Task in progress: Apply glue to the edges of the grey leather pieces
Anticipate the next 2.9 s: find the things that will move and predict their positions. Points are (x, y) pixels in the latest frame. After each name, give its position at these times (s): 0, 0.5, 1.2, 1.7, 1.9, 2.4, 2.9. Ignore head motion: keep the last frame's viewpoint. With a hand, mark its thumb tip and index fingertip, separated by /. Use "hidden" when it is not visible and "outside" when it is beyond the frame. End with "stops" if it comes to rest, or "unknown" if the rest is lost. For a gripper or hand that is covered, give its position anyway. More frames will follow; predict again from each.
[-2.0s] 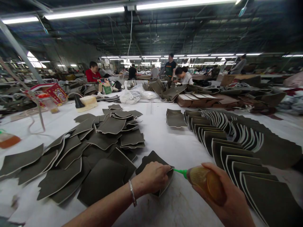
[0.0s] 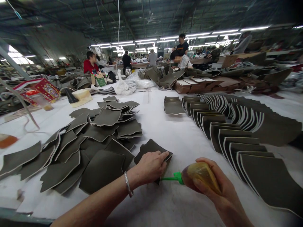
glue bottle with green nozzle: (200, 178) (202, 178) (205, 174) (199, 181) (204, 174) (205, 165) (207, 163)
right hand: (197, 175)/(198, 162) (198, 177)/(200, 165) (199, 176)/(204, 163) (199, 178)/(199, 163) (200, 175)/(202, 162) (201, 166)/(205, 154) (201, 165)/(208, 153)

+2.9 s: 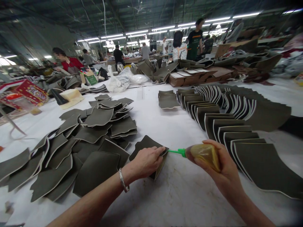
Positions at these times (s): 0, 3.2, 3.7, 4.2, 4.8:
glue bottle with green nozzle: (202, 155) hidden (231, 160) (231, 163) (243, 174)
grey leather piece: (149, 156) (171, 112) stops
grey leather piece: (124, 126) hidden (160, 165) (159, 177) (154, 173)

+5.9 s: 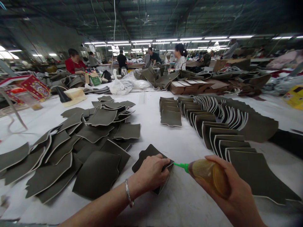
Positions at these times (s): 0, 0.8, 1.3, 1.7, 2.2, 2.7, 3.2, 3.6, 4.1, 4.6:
glue bottle with green nozzle: (207, 175) (209, 179) (209, 180) (210, 183) (205, 197) (207, 200) (208, 193) (207, 188) (212, 174) (213, 178)
right hand: (199, 177)/(207, 160) (202, 178)/(208, 164) (206, 178)/(209, 166) (207, 184)/(209, 171) (203, 192)/(204, 176) (206, 197)/(206, 180) (206, 191)/(207, 176) (205, 188)/(207, 173) (208, 176)/(213, 163) (207, 179)/(213, 166)

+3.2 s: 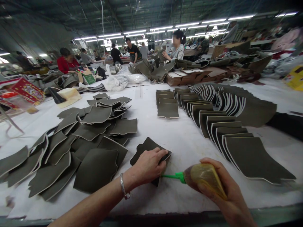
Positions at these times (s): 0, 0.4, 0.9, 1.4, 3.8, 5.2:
glue bottle with green nozzle: (203, 179) (202, 174) (207, 161) (208, 165) hidden (232, 166)
grey leather piece: (151, 159) (151, 158) (150, 159) (151, 159) (170, 110) (170, 109)
grey leather piece: (125, 127) (125, 127) (125, 127) (125, 127) (125, 127) (157, 155)
left hand: (163, 162)/(170, 154) (163, 161)/(169, 153) (163, 160)/(170, 154) (162, 160)/(171, 154) (169, 119)/(171, 108) (158, 168)/(161, 162)
right hand: (201, 177)/(203, 163) (200, 174)/(202, 160) (203, 163)/(208, 151) (202, 166)/(208, 153) unknown

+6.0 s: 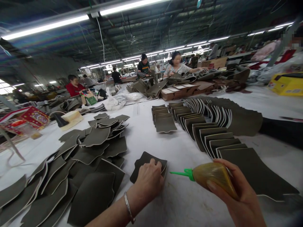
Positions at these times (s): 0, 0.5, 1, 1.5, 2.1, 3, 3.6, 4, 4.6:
glue bottle with green nozzle: (212, 177) (195, 169) (193, 166) (196, 169) (196, 173) (193, 190) (194, 190) (194, 188) (199, 171)
left hand: (158, 176)/(159, 173) (155, 175)/(161, 171) (158, 174)/(162, 173) (159, 175)/(163, 172) (158, 176)/(164, 169) (157, 176)/(163, 166) (158, 176)/(163, 166) stops
right hand: (208, 179)/(215, 163) (191, 171)/(196, 156) (186, 169)/(193, 155) (190, 169)/(195, 155) (192, 172)/(196, 160) (191, 187)/(193, 172) (192, 188)/(194, 172) (191, 186)/(193, 171) (194, 173)/(199, 160)

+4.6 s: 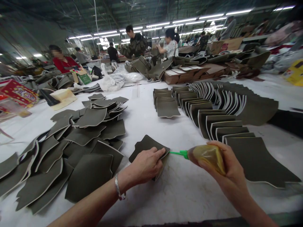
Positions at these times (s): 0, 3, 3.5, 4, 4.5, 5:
glue bottle with green nozzle: (206, 158) hidden hidden (212, 116) (191, 110) (192, 110)
grey leather piece: (149, 155) (174, 110) (170, 107) (173, 114) stops
left hand: (159, 159)/(166, 152) (180, 118)/(180, 115) (175, 112)/(174, 107) (179, 119)/(179, 113) (176, 119)/(177, 111) (161, 93)/(159, 84)

